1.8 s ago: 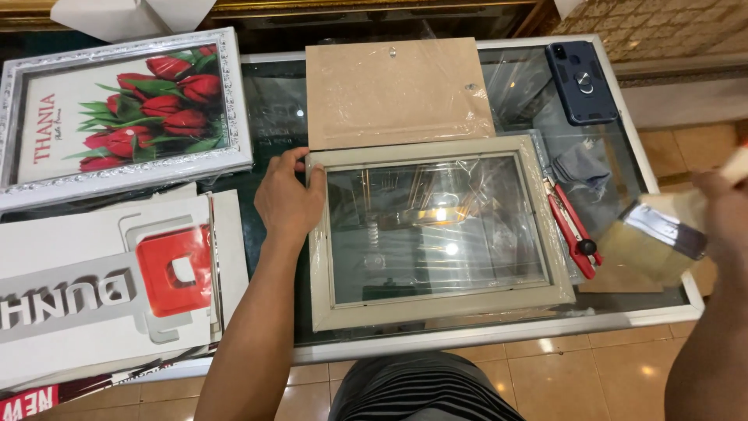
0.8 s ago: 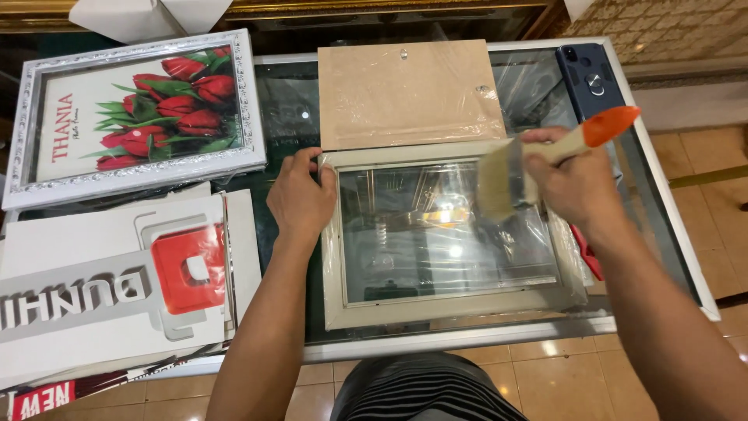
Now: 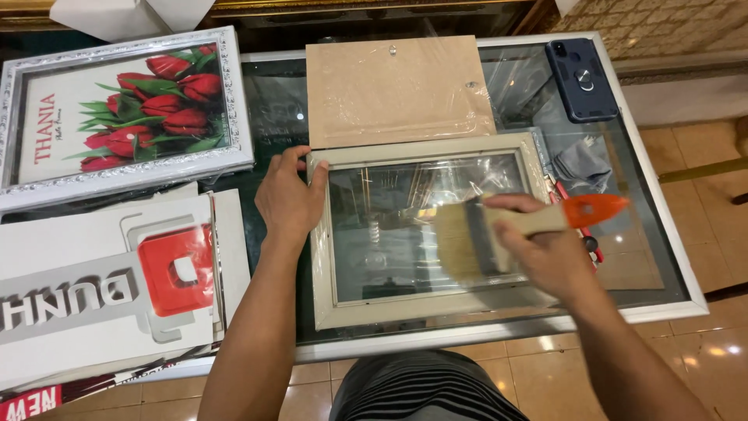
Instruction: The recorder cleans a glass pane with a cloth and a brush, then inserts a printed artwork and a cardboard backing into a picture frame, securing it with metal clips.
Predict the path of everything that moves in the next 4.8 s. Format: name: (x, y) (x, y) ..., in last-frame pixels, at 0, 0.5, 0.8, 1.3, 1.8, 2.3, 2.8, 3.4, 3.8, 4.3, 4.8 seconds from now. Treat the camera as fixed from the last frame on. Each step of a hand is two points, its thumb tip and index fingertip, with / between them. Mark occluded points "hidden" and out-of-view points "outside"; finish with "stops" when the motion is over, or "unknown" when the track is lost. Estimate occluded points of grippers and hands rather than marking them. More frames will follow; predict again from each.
wide paintbrush with orange-tipped handle: (514, 228) (558, 183) (532, 224) (486, 178) (470, 297) (418, 282) (369, 199) (423, 210) (415, 202) (487, 159) (265, 162)
left hand: (321, 166)/(305, 151) (321, 168)/(306, 153) (319, 167)/(304, 154) (319, 165)/(304, 152) (318, 167)/(304, 152) (318, 165)/(305, 152) (313, 165)/(312, 151) (393, 187)/(368, 136) (418, 198)/(406, 173) (502, 163)/(500, 149) (287, 182)/(293, 171)
right hand: (499, 230)/(486, 205) (534, 194)/(531, 165) (520, 240)/(507, 214) (473, 191)/(465, 167) (474, 315)/(453, 288) (414, 301)/(389, 273) (361, 218)/(344, 206) (428, 220)/(415, 191) (520, 133)/(514, 117) (524, 127)/(512, 120) (508, 136)/(503, 126)

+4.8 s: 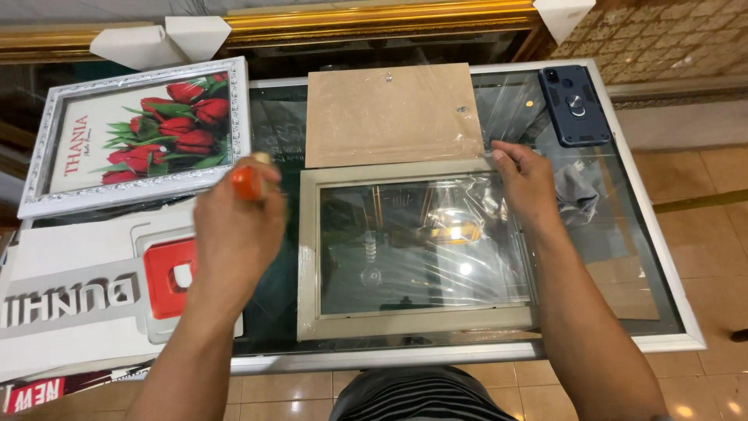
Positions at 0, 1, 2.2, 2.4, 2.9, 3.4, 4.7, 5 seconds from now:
wide paintbrush with orange-tipped handle: (251, 178) (384, 264) (397, 233) (409, 217) (482, 230) (544, 310) (613, 236) (617, 238)
left hand: (271, 197)/(277, 186) (390, 273)/(391, 258) (370, 249)/(415, 232) (394, 216)/(427, 209) (472, 254)/(471, 254) (512, 299)/(553, 303) (324, 187)/(317, 169) (321, 185)/(316, 172)
right hand: (496, 156)/(492, 146) (494, 157)/(491, 145) (490, 159)/(489, 147) (491, 161)/(490, 149) (533, 133)/(503, 137) (558, 129)/(509, 129) (607, 212)/(609, 193) (576, 199)/(566, 180)

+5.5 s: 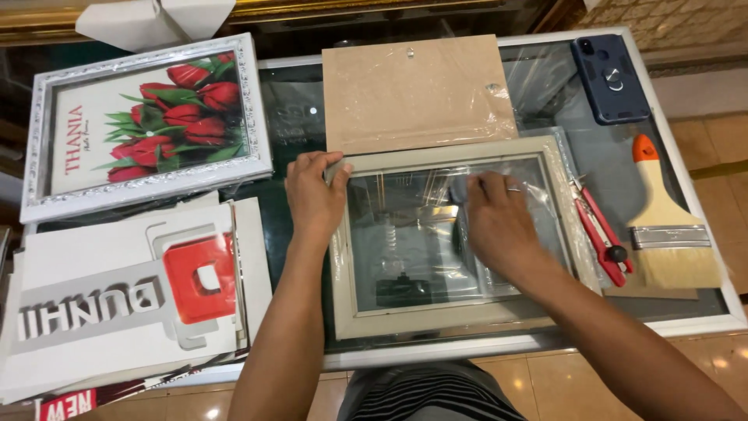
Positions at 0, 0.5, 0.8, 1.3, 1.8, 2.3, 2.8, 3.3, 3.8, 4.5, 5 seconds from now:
gray cleaning cloth: (465, 194) (413, 237) (494, 198) (420, 190) (395, 197) (432, 271) (352, 233) (514, 194) (462, 284) (513, 215) (442, 187)
right hand: (473, 211)/(472, 182) (423, 254)/(412, 237) (498, 202)/(502, 184) (437, 202)/(425, 190) (405, 211)/(397, 196) (452, 283)/(430, 263) (370, 244)/(354, 221) (527, 193)/(519, 186) (474, 277)/(451, 284) (530, 219)/(507, 219) (459, 190)/(436, 196)

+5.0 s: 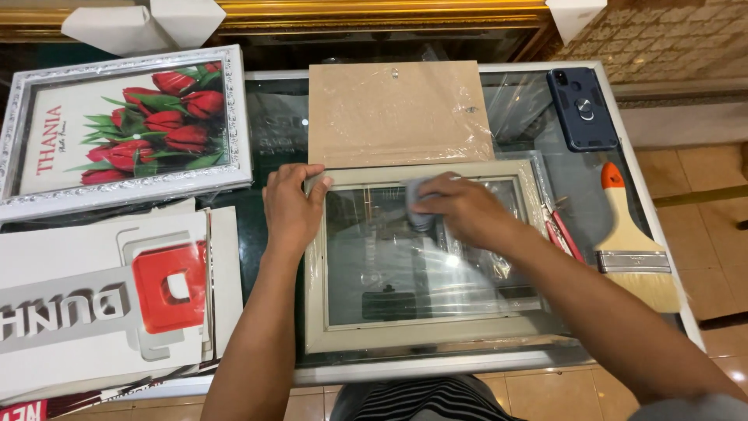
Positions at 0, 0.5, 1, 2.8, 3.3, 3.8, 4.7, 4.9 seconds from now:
gray cleaning cloth: (422, 201) (575, 155) (557, 172) (583, 175) stops
printed artwork with Dunhill logo on reverse: (96, 299) (96, 299) (96, 299) (156, 240) (430, 156) (444, 220) (446, 210) (445, 217)
left hand: (326, 182)/(323, 172) (303, 167)/(291, 146) (113, 260)/(77, 252) outside (315, 190)/(310, 175) (323, 211)/(317, 206) (346, 212)/(329, 204) (341, 206)/(324, 203)
right hand: (438, 204)/(416, 209) (576, 169)/(586, 151) (537, 178)/(550, 153) (495, 202)/(486, 171) (527, 190)/(525, 169) (529, 200)/(537, 192) (534, 201)/(567, 200) (528, 196)/(553, 197)

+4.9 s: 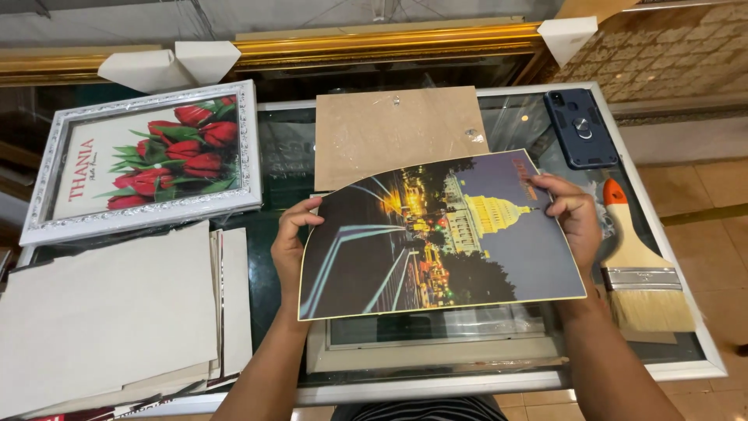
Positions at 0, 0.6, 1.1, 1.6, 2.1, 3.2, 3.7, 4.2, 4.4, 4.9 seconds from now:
printed artwork with Dunhill logo on reverse: (438, 237) (450, 198) (428, 227) (424, 283) (430, 276) (424, 268) (419, 267) (425, 270) stops
clear plastic film sheet: (409, 131) (409, 131) (409, 131) (409, 131) (409, 131) (409, 131) (409, 131) (407, 143) (402, 140) (380, 134)
left hand: (341, 228)/(324, 225) (327, 241)/(319, 227) (318, 233)/(316, 227) (331, 279)/(316, 285) (338, 275)/(324, 233) (322, 252)/(317, 220) (417, 277)/(394, 229) (427, 284)/(395, 231) (425, 283)/(393, 230) (412, 255)/(357, 198)
right hand: (523, 216)/(548, 217) (567, 221)/(585, 212) (536, 230)/(536, 195) (526, 253)/(525, 228) (517, 252)/(514, 229) (525, 237)/(527, 204) (429, 270)/(441, 223) (444, 161)/(459, 152) (435, 137)/(437, 140) (454, 154)/(451, 141)

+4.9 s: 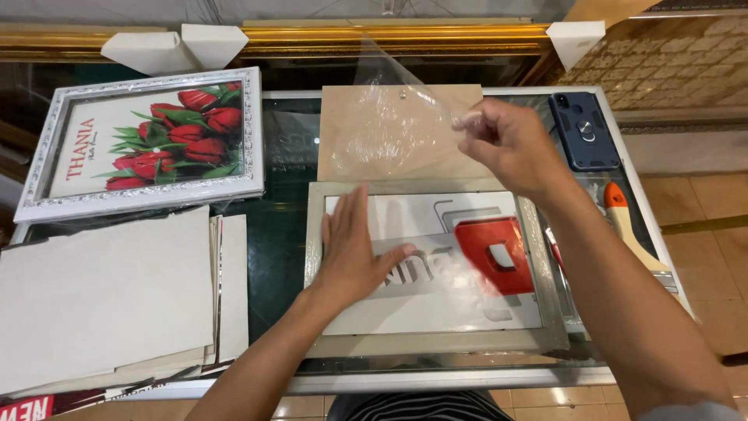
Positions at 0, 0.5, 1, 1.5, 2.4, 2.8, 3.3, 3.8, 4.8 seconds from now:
brown cardboard backing: (404, 132) (404, 132) (404, 132) (404, 132) (408, 135) (410, 91) (440, 281) (430, 265) (429, 259)
clear plastic film sheet: (400, 117) (443, 206) (442, 259) (432, 241) (420, 234) (416, 240) (407, 184) stops
left hand: (416, 245)/(364, 186) (410, 223)/(409, 184) (353, 282)/(362, 274) (411, 354)/(413, 302) (466, 360)/(451, 302) (469, 359)/(451, 303) (445, 349)/(440, 326) (459, 353)/(435, 320) (369, 330)/(328, 290)
right hand: (464, 147)/(462, 133) (484, 226)/(515, 241) (524, 275)/(519, 272) (503, 351)/(529, 351) (420, 131)/(435, 88) (440, 55)/(451, 30) (464, 220)/(461, 216) (492, 340)/(455, 292) (470, 330)/(498, 278)

